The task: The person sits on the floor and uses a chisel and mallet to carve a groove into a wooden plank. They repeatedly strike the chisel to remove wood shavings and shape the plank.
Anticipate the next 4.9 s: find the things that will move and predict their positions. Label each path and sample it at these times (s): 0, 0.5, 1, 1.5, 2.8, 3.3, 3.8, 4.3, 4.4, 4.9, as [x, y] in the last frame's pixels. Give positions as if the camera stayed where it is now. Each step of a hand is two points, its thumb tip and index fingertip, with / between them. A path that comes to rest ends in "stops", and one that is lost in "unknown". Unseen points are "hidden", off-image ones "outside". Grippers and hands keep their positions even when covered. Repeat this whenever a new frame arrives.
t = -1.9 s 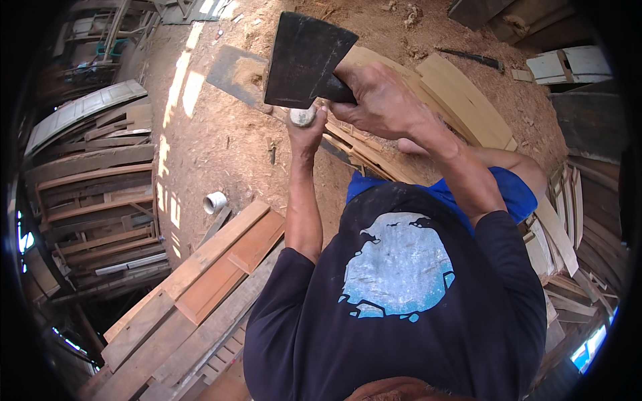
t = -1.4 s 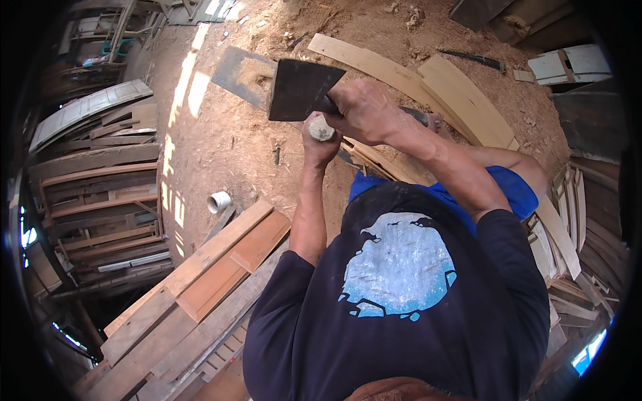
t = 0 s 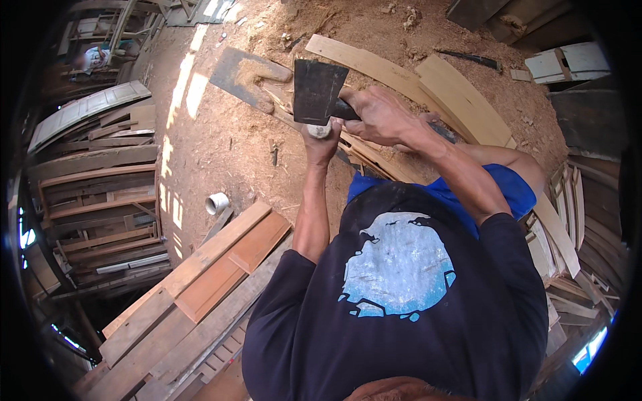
hatchet with black handle: [318, 92] [315, 120] [308, 119] [356, 36] [305, 57] [344, 21] [283, 77] [289, 74] [280, 62] [277, 75]
chisel with worn pale butt: [319, 129] [334, 142] [326, 140] [298, 93] [292, 112] [291, 90] [304, 108] [285, 112] [280, 109] [286, 117]
left hand: [338, 120]/[327, 110] [350, 130]/[338, 119] [344, 127]/[332, 115] [318, 86]/[305, 87] [313, 104]/[303, 105] [310, 85]/[299, 82] [319, 102]/[312, 91] [306, 101]/[294, 91] [299, 99]/[291, 92] [306, 112]/[297, 100]
right hand: [348, 122]/[344, 104] [353, 133]/[350, 118] [342, 129]/[338, 114] [356, 89]/[356, 68] [333, 99]/[330, 77] [338, 68]/[343, 52] [318, 101]/[315, 84] [321, 102]/[317, 88] [312, 98]/[307, 79] [308, 103]/[303, 81]

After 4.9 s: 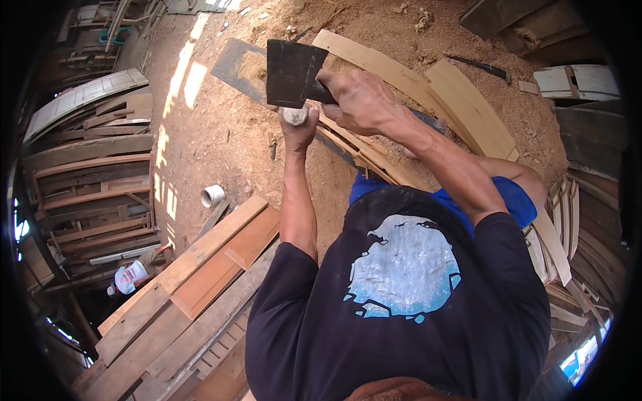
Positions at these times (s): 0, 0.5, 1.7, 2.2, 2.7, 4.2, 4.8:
hatchet with black handle: [294, 74] [289, 87] [270, 76] [272, 87] [262, 72] [292, 44] [291, 82]
chisel with worn pale butt: [295, 115] [305, 120] [298, 110] [298, 121] [296, 122] [285, 109] [306, 122]
left hand: [316, 112]/[307, 99] [322, 109]/[314, 98] [320, 104]/[309, 93] [318, 109]/[312, 101] [315, 108]/[302, 94] [306, 99]/[301, 97] [332, 117]/[325, 107]
right hand: [325, 107]/[320, 83] [324, 108]/[322, 91] [305, 97]/[297, 84] [306, 103]/[302, 91] [292, 99]/[286, 81] [317, 93]/[315, 70] [327, 112]/[322, 96]

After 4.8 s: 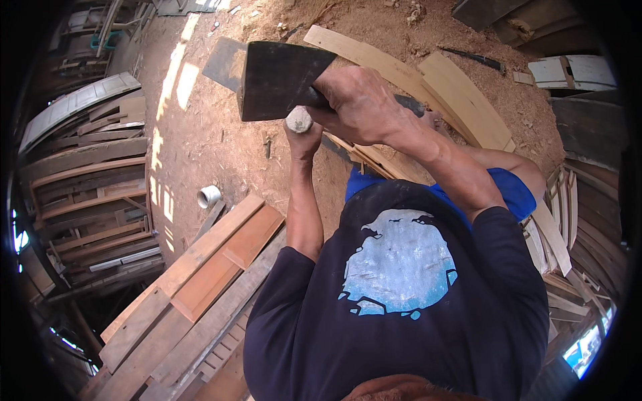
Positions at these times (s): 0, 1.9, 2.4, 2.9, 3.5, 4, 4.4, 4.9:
hatchet with black handle: [281, 80] [389, 89] [417, 78] [460, 52] [485, 62] [472, 69] [452, 59] [406, 71]
chisel with worn pale butt: [299, 120] [405, 152] [414, 121] [419, 103] stops
narrow black chisel: [475, 58] [475, 58] [475, 58] [475, 58] [475, 58] [444, 50] [441, 59] [402, 114]
long grooved wooden plank: [373, 160] [373, 160] [364, 152] [361, 152] [357, 164] [360, 154] [366, 155] [367, 148]
left hand: [324, 114]/[318, 104] [420, 149]/[414, 131] [322, 119]/[298, 125] [314, 133]/[304, 133] [327, 145]/[302, 140] [338, 131]/[314, 128] [339, 127]/[313, 128] [411, 131]/[400, 91]
right hand: [319, 109]/[313, 93] [381, 119]/[378, 110] [439, 95]/[435, 88] [466, 69]/[467, 63] [493, 77]/[494, 67] [483, 83]/[485, 74] [454, 75]/[455, 75] [408, 95]/[406, 99]

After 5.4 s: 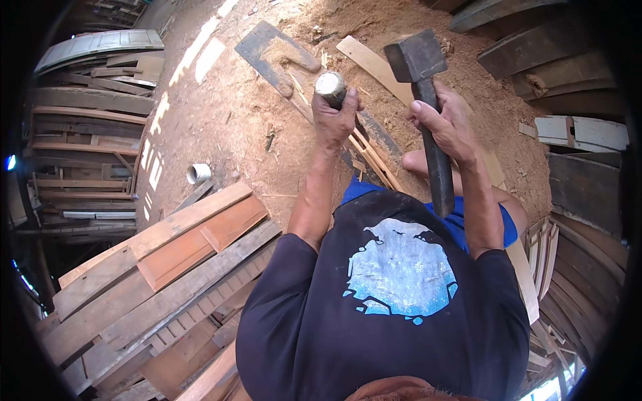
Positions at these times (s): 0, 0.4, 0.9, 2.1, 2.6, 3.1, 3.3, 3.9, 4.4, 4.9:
hatchet with black handle: [417, 58] [516, 69] [527, 56] [468, 58] [475, 42] [332, 64] [347, 32] [319, 68] [415, 134] [422, 134]
narrow black chisel: [332, 90] [320, 96] [339, 121] [304, 78] [293, 69] [324, 86] [314, 87] [317, 90] [293, 72] [310, 88]
left hand: [353, 91]/[348, 89] [335, 92]/[334, 93] [360, 113]/[351, 109] [329, 83]/[319, 69] [312, 65]/[305, 67] [340, 79]/[338, 68] [332, 85]/[327, 75] [333, 84]/[326, 70] [309, 70]/[299, 67] [314, 81]/[306, 82]
right hand: [413, 101]/[413, 100] [463, 123]/[463, 101] [442, 89]/[437, 72] [433, 111]/[438, 92] [430, 93]/[436, 69] [362, 91]/[363, 75] [353, 73]/[348, 58] [347, 84]/[347, 72] [385, 131]/[391, 128] [390, 129]/[398, 129]

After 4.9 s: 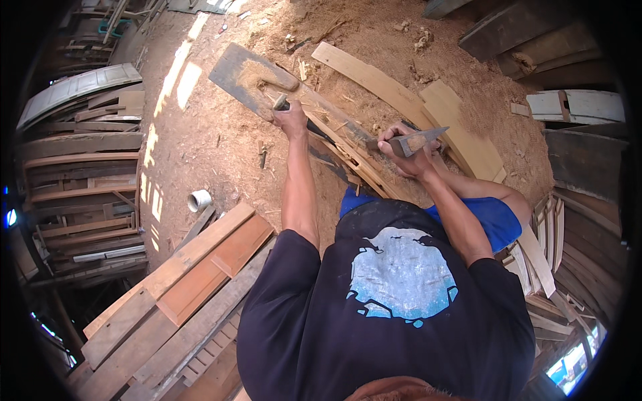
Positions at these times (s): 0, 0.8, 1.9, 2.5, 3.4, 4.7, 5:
hatchet with black handle: [413, 143] [414, 98] [367, 116] [402, 127] [440, 103] [349, 107] [403, 83]
narrow black chisel: [291, 110] [400, 137] [270, 101] [293, 114] [318, 128] [334, 154] [399, 226]
left hand: [294, 100]/[286, 101] [407, 118]/[402, 105] [289, 96]/[279, 95] [295, 98]/[282, 101] [338, 115]/[328, 117] [358, 140]/[350, 138] [401, 211]/[404, 206]
right hand: [379, 143]/[388, 142] [393, 121]/[398, 123] [349, 140]/[345, 127] [374, 136]/[383, 135] [391, 147]/[394, 147] [382, 145]/[378, 124] [396, 145]/[398, 127]

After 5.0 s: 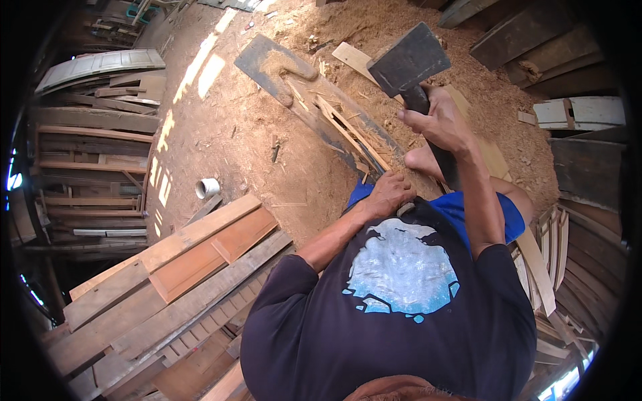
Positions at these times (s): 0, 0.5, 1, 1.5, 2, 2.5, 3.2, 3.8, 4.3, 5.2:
hatchet with black handle: [409, 62] [440, 108] [472, 100] [492, 161] [485, 126] stops
narrow black chisel: [403, 206] [449, 185] [452, 131] [478, 147] [501, 124] stops
long grooved wooden plank: [371, 152] [371, 152] [390, 169] [388, 174] [387, 172] [406, 192] [438, 235] [440, 241] [447, 243] [424, 203]
left hand: [406, 197]/[408, 192] [455, 178]/[465, 169] [373, 166]/[382, 149] [369, 166]/[375, 160] [374, 167]/[379, 161] [378, 160]/[382, 158] [368, 161]/[375, 157] [368, 162]/[376, 156] [370, 160]/[380, 148] [375, 155]/[395, 146]
right hand: [402, 115]/[405, 104] [427, 140]/[426, 140] [453, 112]/[455, 116] [488, 145]/[487, 149] [455, 138]/[455, 137] [401, 182]/[405, 171] [396, 195]/[401, 184] [392, 192]/[397, 187] [394, 185]/[404, 178] [428, 238]/[450, 213]

